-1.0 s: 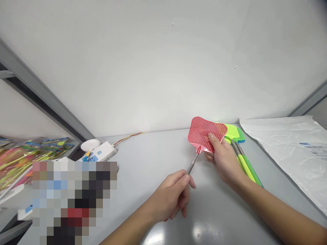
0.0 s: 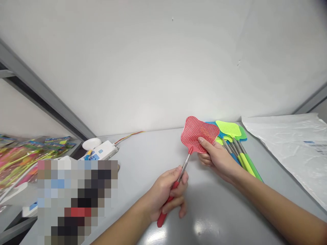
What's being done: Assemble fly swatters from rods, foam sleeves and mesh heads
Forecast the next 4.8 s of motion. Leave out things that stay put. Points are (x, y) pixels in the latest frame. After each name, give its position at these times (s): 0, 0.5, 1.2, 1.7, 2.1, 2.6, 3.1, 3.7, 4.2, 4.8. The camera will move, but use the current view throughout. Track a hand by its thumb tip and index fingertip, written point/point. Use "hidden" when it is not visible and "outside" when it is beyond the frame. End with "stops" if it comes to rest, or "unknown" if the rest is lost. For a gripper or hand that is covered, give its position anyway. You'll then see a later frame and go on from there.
red telescopic fly swatter: (186, 163) (186, 163) (185, 166) (199, 158) (198, 155) (221, 146) (224, 146) (228, 146) (243, 145) (267, 146)
left hand: (180, 166)/(187, 183) (180, 166)/(183, 185) (182, 166)/(188, 180) (187, 171)/(187, 190) (185, 170)/(191, 189) (193, 181)/(192, 203) (191, 182)/(190, 203) (190, 181)/(186, 201) (187, 183)/(177, 202) (186, 173)/(178, 179)
right hand: (200, 139)/(207, 150) (198, 140)/(207, 153) (184, 156)/(192, 165) (216, 125)/(212, 133) (190, 152)/(184, 171) (229, 122)/(224, 134) (230, 135)/(212, 151) (234, 130)/(218, 144) (267, 114)/(254, 129) (216, 155)/(205, 164)

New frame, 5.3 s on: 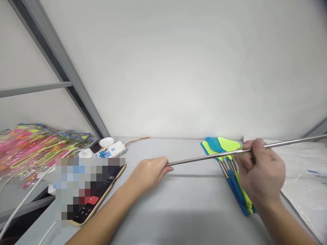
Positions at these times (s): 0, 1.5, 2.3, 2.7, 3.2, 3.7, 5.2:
red telescopic fly swatter: (271, 146) (268, 145) (271, 159) (276, 165) (272, 193) (265, 150) (207, 161)
left hand: (172, 167)/(164, 171) (187, 199)/(178, 206) (181, 182)/(172, 191) (161, 160)/(154, 173) (169, 162)/(163, 176) (152, 149)/(149, 161) (169, 158)/(161, 173)
right hand: (262, 138)/(250, 148) (262, 139)/(257, 156) (224, 158)/(206, 165) (267, 149)/(232, 143) (210, 164)/(188, 163) (250, 146)/(228, 141) (208, 156)/(197, 151)

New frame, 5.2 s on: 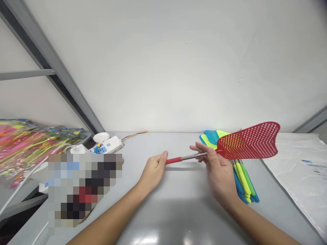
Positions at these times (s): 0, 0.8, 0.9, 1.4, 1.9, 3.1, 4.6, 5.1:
red telescopic fly swatter: (207, 154) (203, 139) (206, 147) (207, 150) (205, 150) (161, 146) (167, 151) (159, 151)
left hand: (167, 151)/(160, 167) (171, 151)/(161, 168) (172, 153)/(161, 168) (174, 154)/(164, 172) (179, 162)/(169, 179) (162, 153)/(175, 150) (135, 142)/(138, 140) (156, 146)/(160, 155)
right hand: (208, 149)/(197, 144) (225, 137)/(213, 137) (244, 134)/(228, 131) (239, 138)/(233, 131) (230, 135)/(225, 139) (179, 174)/(173, 173) (194, 163)/(201, 170) (189, 166)/(196, 170)

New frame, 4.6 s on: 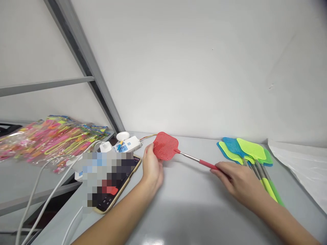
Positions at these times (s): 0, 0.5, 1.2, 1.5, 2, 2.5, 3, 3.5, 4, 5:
red telescopic fly swatter: (186, 155) (178, 154) (176, 153) (178, 153) (256, 163) (260, 163) (255, 161) (235, 161) (185, 183) (181, 161)
bunch of blue and green fly swatters: (254, 165) (254, 165) (254, 165) (254, 165) (254, 165) (254, 165) (258, 167) (235, 168) (189, 169) (187, 155)
left hand: (155, 143)/(157, 141) (175, 149)/(179, 159) (172, 146)/(177, 154) (178, 148)/(182, 156) (203, 173)/(209, 188) (202, 170)/(206, 186) (205, 174)/(207, 189) (207, 185)/(209, 193) (206, 190)/(203, 164) (206, 190)/(205, 169)
right hand: (215, 171)/(222, 180) (209, 173)/(216, 178) (204, 185)/(219, 198) (201, 183)/(206, 189) (275, 200)/(293, 225) (270, 186)/(273, 195) (254, 171)/(269, 173) (246, 191)/(243, 163) (216, 193)/(196, 169) (210, 203)/(204, 179)

